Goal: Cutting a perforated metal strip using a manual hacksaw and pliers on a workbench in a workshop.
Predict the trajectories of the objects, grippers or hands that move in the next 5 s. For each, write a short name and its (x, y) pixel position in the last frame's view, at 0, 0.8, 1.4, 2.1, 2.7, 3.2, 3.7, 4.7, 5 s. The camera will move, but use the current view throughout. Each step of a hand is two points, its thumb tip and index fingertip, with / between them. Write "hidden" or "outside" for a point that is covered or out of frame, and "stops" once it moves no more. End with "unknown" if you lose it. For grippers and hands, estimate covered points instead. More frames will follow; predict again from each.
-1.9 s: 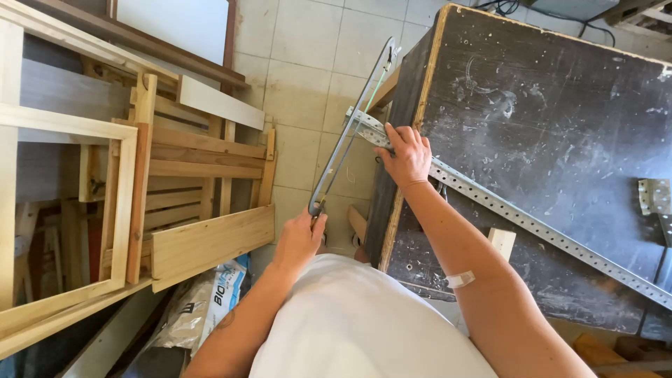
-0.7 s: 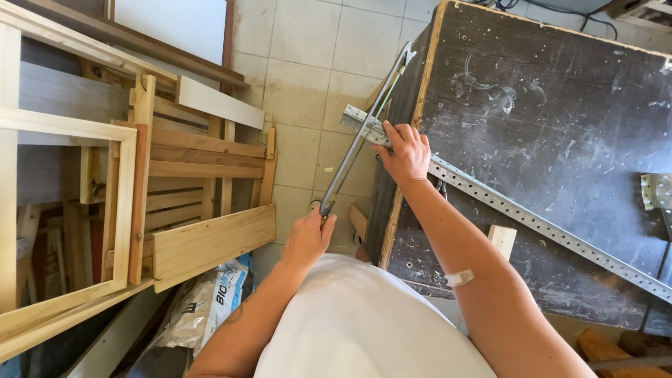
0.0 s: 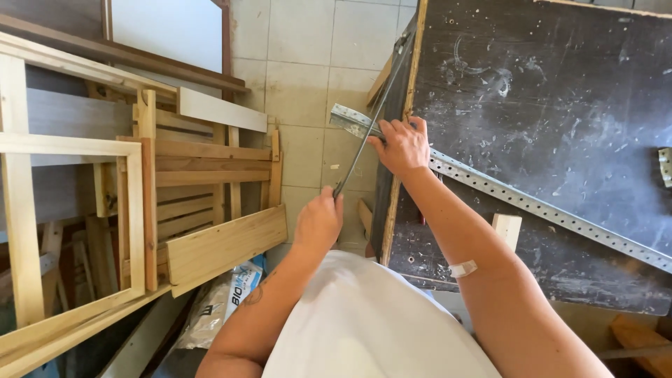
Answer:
hacksaw with grey frame: (374, 120) (372, 112) (368, 114) (364, 112) (373, 100) (368, 113) (369, 116) (388, 102) (394, 102)
perforated metal strip: (504, 193) (492, 189) (487, 190) (353, 122) (353, 119) (353, 121) (352, 125) (352, 128) (341, 124)
left hand: (340, 199)/(331, 201) (341, 200)/(330, 202) (341, 195)/(332, 199) (348, 201)/(332, 212) (355, 169)/(339, 178) (346, 194)/(328, 200) (346, 196)/(327, 208) (364, 179)/(359, 199) (377, 154)/(361, 171)
right hand: (369, 138)/(382, 124) (366, 138)/(379, 124) (364, 140)/(379, 131) (367, 146)/(386, 136) (370, 143)/(389, 138) (372, 144)/(390, 139) (368, 146)/(386, 144) (366, 146)/(385, 145) (359, 149)/(376, 145)

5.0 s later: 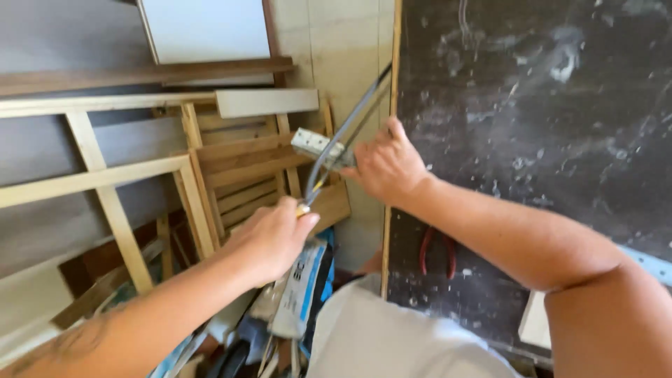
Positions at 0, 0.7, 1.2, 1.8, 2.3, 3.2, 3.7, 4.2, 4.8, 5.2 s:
hacksaw with grey frame: (344, 133) (332, 151) (327, 153) (339, 147) (351, 116) (338, 139) (346, 123) (341, 118) (339, 143) (334, 140)
left hand: (312, 216)/(300, 233) (288, 266)/(277, 285) (286, 275)/(272, 287) (299, 269)/(288, 286) (322, 221)/(310, 235) (309, 256)/(295, 267) (319, 222)/(309, 233) (316, 228)/(307, 236) (311, 256)/(300, 267) (297, 254)/(278, 273)

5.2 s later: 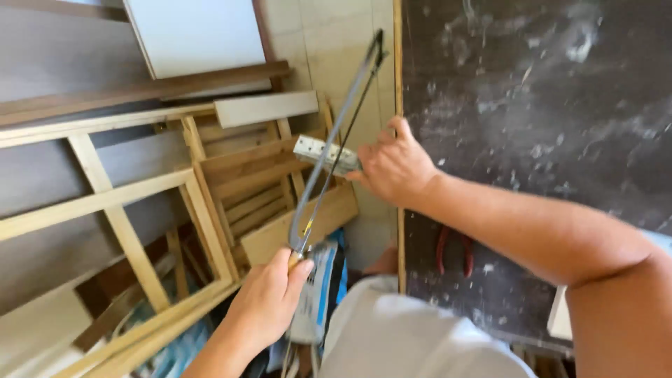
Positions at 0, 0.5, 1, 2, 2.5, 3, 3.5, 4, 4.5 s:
hacksaw with grey frame: (335, 142) (332, 159) (333, 146) (348, 121) (335, 134) (330, 150) (326, 166) (335, 152) (348, 114)
left hand: (307, 262)/(290, 283) (308, 288)/(292, 310) (315, 264)/(309, 290) (331, 230)/(320, 238) (315, 251)/(304, 277) (307, 281)/(299, 291) (303, 295)/(290, 291) (321, 278)/(309, 282) (327, 230)/(312, 241)

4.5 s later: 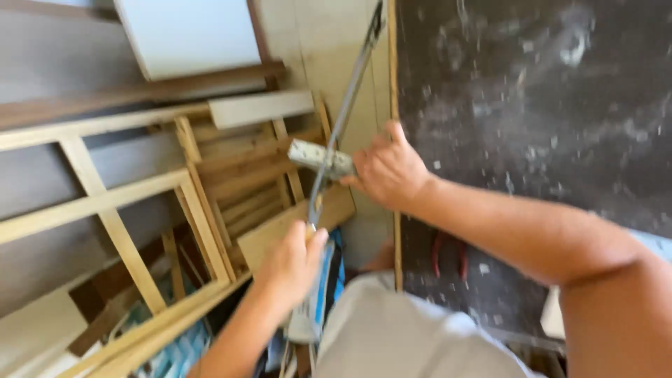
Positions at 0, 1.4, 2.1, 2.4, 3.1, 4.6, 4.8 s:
hacksaw with grey frame: (344, 116) (312, 173) (336, 148) (325, 146) (317, 132) (349, 160) (353, 163)
perforated metal strip: (318, 158) (566, 240) (539, 223) (534, 221) (531, 219) (580, 282) (579, 274)
left hand: (324, 232)/(310, 243) (303, 244)/(295, 244) (326, 216)/(309, 229) (312, 220)/(295, 240) (302, 230)/(293, 236) (352, 270)/(344, 261) (352, 270)/(343, 259)
right hand: (341, 180)/(367, 168) (352, 177)/(380, 163) (348, 180)/(374, 164) (350, 176)/(373, 165) (344, 177)/(373, 164) (390, 194)/(401, 183) (393, 183)/(412, 178)

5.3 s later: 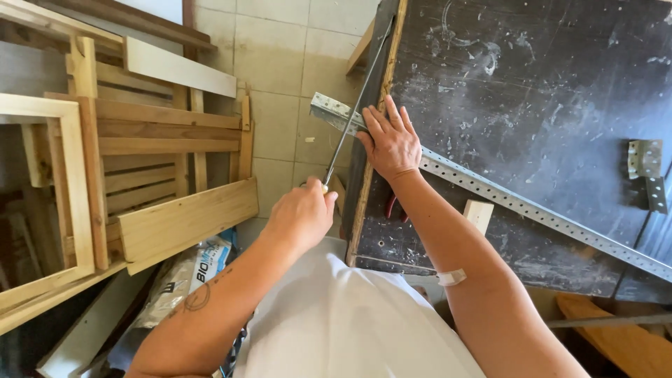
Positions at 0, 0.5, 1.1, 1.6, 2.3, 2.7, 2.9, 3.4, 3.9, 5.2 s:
hacksaw with grey frame: (356, 108) (360, 106) (369, 104) (373, 87) (368, 90) (363, 91) (359, 100) (362, 107) (364, 104) (355, 124)
perforated metal strip: (494, 193) (484, 189) (463, 182) (466, 182) (468, 182) (468, 181) (471, 183) (477, 187) (493, 195) (488, 192)
left hand: (334, 197)/(316, 198) (344, 178)/(321, 180) (353, 179)/(325, 185) (354, 166)/(326, 176) (347, 160)/(324, 167) (342, 181)/(318, 188) (335, 199)/(313, 202) (331, 194)/(316, 192) (341, 177)/(328, 179) (323, 214)/(301, 208)

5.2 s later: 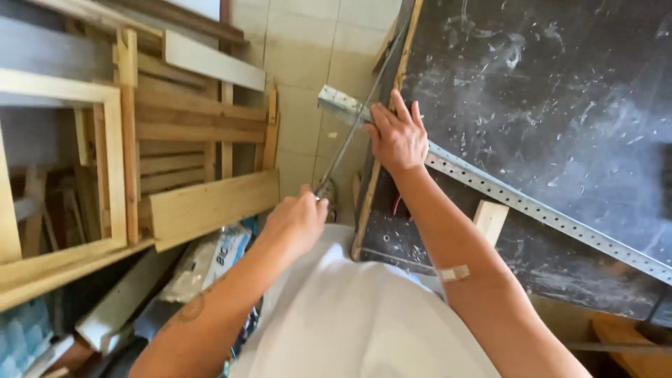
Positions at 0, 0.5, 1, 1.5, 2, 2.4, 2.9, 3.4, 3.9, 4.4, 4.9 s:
hacksaw with grey frame: (360, 116) (370, 96) (360, 107) (355, 115) (357, 108) (361, 95) (357, 106) (352, 119) (356, 110) (358, 97) (346, 108)
left hand: (323, 203)/(304, 196) (344, 159)/(330, 163) (325, 187)/(307, 191) (323, 195)/(306, 200) (337, 171)/(324, 176) (333, 176)/(317, 175) (328, 183)/(316, 191) (320, 201)/(303, 211) (336, 161)/(323, 167) (334, 167)/(314, 163) (313, 183)/(294, 187)
right hand: (365, 123)/(372, 107) (360, 129)/(367, 113) (361, 128)/(368, 112) (358, 130)/(365, 113) (361, 138)/(363, 121) (359, 141)/(363, 124) (357, 137)/(362, 120) (357, 136)/(361, 120) (357, 133)/(361, 117) (352, 137)/(360, 119) (350, 136)/(363, 116)

